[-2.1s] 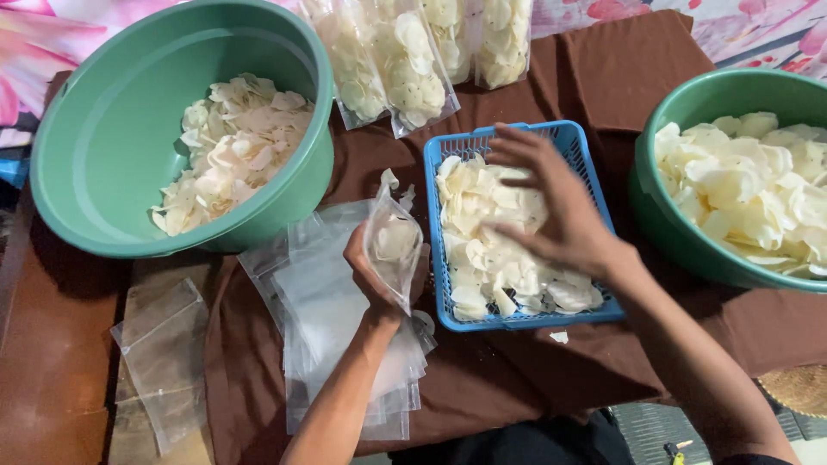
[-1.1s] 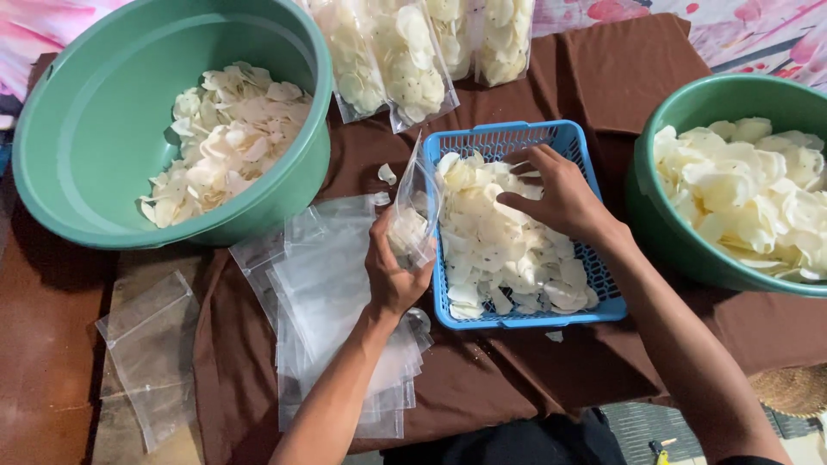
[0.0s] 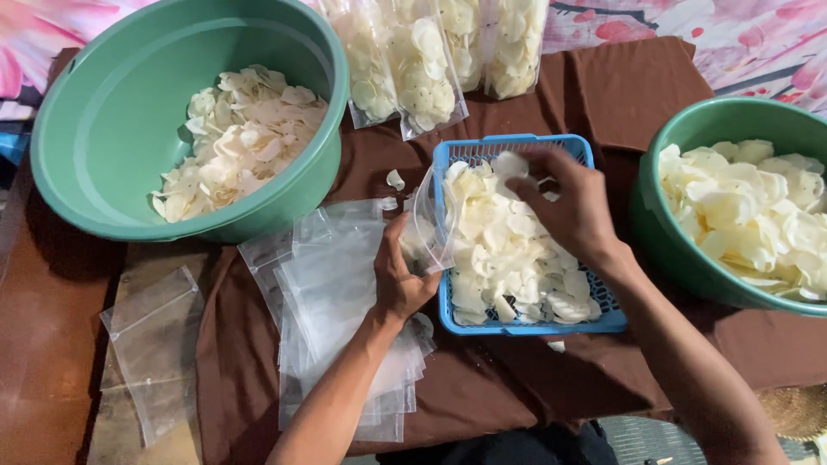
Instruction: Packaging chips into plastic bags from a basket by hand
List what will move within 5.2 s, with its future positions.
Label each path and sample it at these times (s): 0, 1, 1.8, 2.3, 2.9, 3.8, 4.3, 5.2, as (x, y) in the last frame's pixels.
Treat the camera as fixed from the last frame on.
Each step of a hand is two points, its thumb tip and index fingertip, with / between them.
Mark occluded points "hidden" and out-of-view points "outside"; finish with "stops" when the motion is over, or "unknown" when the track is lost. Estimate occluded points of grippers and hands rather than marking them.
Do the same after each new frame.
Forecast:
clear plastic bag of chips: (428, 226) (428, 227) (419, 209) (419, 209) (418, 209) (421, 212) (396, 207) (410, 197)
round white chip: hidden hidden hidden (529, 168) (533, 183) (447, 159) hidden hidden
left hand: (446, 248)/(412, 214) (447, 251)/(409, 215) (436, 245)/(399, 207) (436, 243)/(400, 207) (438, 240)/(392, 203) (437, 247)/(401, 209) (429, 237)/(382, 209) (431, 234)/(391, 202)
right hand: (510, 186)/(519, 154) (458, 172)/(459, 150) (511, 199)/(518, 192) (531, 192)/(526, 195) (511, 195)/(506, 187) (456, 169)/(460, 139) (501, 173)/(510, 159) (499, 192)/(496, 191)

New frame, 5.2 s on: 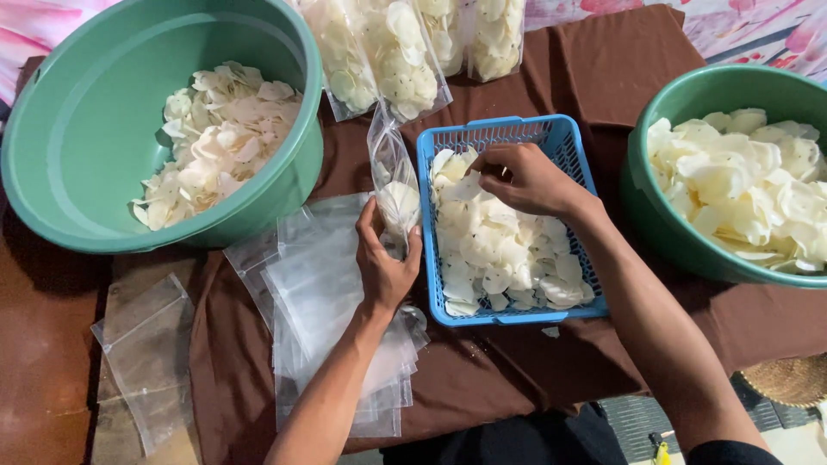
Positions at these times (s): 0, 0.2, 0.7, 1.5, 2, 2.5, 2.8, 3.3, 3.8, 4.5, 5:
clear plastic bag of chips: (394, 191) (395, 189) (400, 195) (414, 202) stops
round white chip: hidden hidden hidden hidden hidden hidden hidden hidden (473, 178) (421, 168) hidden
left hand: (417, 228)/(374, 197) (418, 229)/(376, 198) (421, 231)/(381, 197) (417, 238)/(391, 201) stops
right hand: (483, 182)/(480, 181) (481, 172)/(480, 169) (477, 181)/(479, 177) (448, 153)/(442, 156) (440, 127)/(433, 117) (465, 201)/(461, 196) (484, 183)/(497, 191) (453, 201)/(449, 188) (481, 176)/(485, 173) (423, 149)/(420, 138) (447, 142)/(437, 132)

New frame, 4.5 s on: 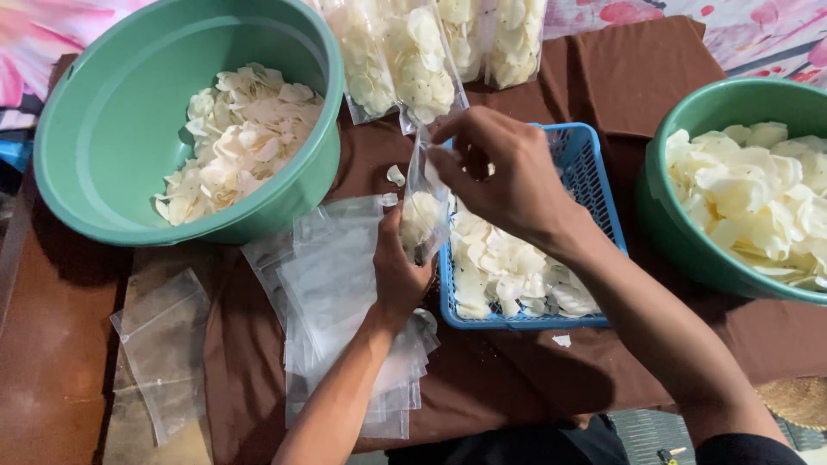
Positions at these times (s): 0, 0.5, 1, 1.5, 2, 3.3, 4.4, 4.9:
clear plastic bag of chips: (424, 207) (423, 207) (421, 203) (422, 206) (425, 206) (423, 209) (411, 194) (412, 192)
small bunch of white chips: hidden hidden hidden hidden (462, 148) (450, 183) hidden hidden
right hand: (438, 152)/(436, 141) (462, 145)/(452, 136) (486, 203)/(488, 196) (509, 229)/(510, 221) (472, 154)/(474, 133) (438, 182)/(437, 172) (507, 199)/(508, 183) (470, 171)/(451, 157)

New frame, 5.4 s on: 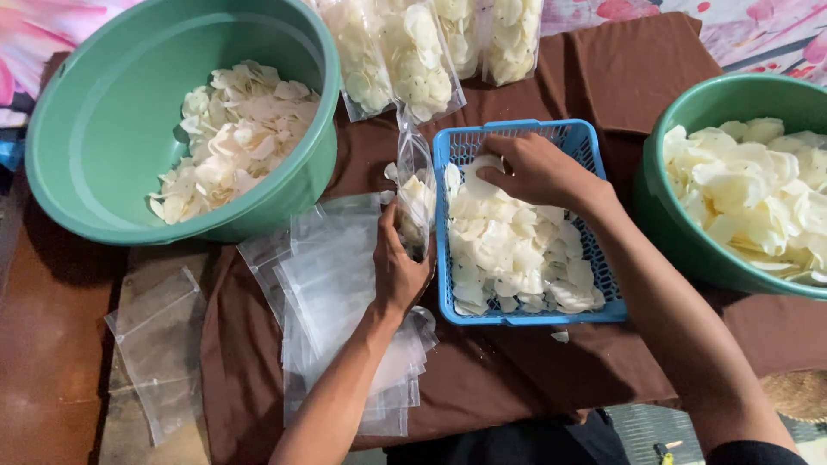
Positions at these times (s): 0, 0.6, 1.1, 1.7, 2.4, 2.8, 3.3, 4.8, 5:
clear plastic bag of chips: (415, 190) (421, 196) (427, 202) (414, 199) (421, 199) (423, 203) (426, 205) (421, 200) (419, 201)
round white chip: (483, 172) (480, 157) (437, 155) hidden hidden hidden hidden hidden hidden
round white chip: hidden hidden hidden hidden (469, 180) (460, 162) hidden hidden hidden
right hand: (485, 175)/(484, 162) (495, 148)/(493, 145) (448, 139)/(439, 131) (485, 193)/(486, 183) (492, 179)/(488, 170) (477, 134)/(484, 122) (449, 138)/(455, 141) (464, 206)/(463, 197) (462, 200)/(465, 197)

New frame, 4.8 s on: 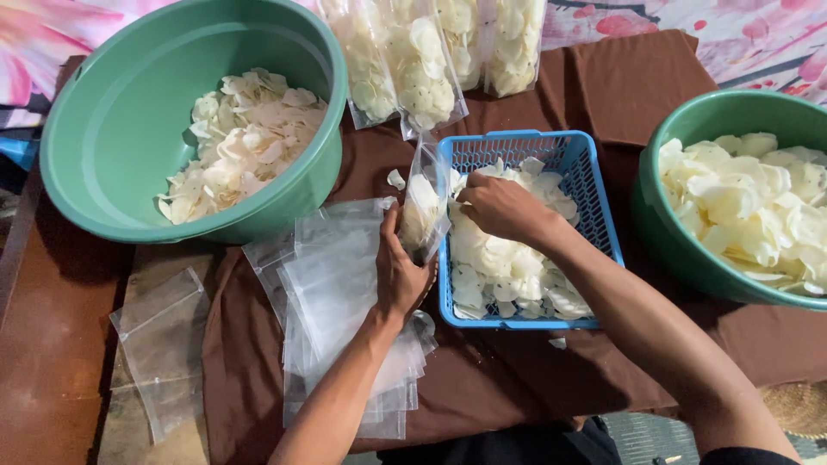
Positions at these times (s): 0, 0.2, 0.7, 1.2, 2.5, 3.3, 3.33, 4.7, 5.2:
left hand: (438, 246)/(394, 203) (440, 249)/(397, 202) (435, 236)/(393, 207) (434, 245)/(403, 211) (440, 258)/(418, 208) (436, 255)/(415, 206) (437, 255)/(415, 205) (438, 242)/(404, 201) (437, 243)/(405, 199)
right hand: (465, 211)/(464, 203) (463, 205)/(466, 202) (467, 190)/(477, 194) (470, 182)/(473, 182) (454, 169)/(466, 176) (442, 172)/(435, 145) (439, 172)/(433, 144) (513, 178)/(511, 179) (499, 219)/(493, 203)

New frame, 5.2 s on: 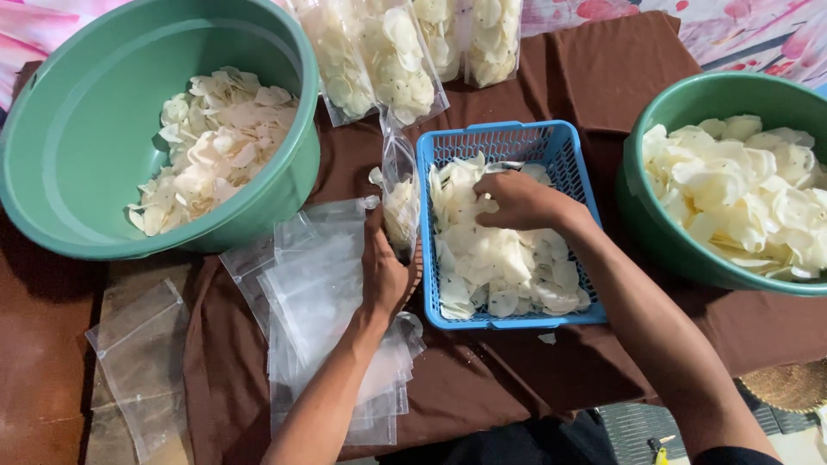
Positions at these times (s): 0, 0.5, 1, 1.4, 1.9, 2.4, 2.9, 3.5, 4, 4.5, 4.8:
clear plastic bag of chips: (401, 196) (402, 197) (403, 202) (409, 206) (412, 210) (411, 207) (413, 205) (407, 197) (406, 195) stops
large white chip: hidden (498, 145) (498, 143) (497, 141) (420, 149) (437, 149) hidden hidden hidden hidden hidden
right hand: (482, 215)/(476, 199) (503, 160)/(495, 158) (501, 196)/(505, 197) (482, 146)/(507, 158) (400, 158)/(457, 167) (441, 159)/(435, 119) (413, 140)/(424, 111) (490, 297)/(453, 204) (484, 194)/(482, 172) (483, 213)/(486, 198) (489, 185)/(492, 178)

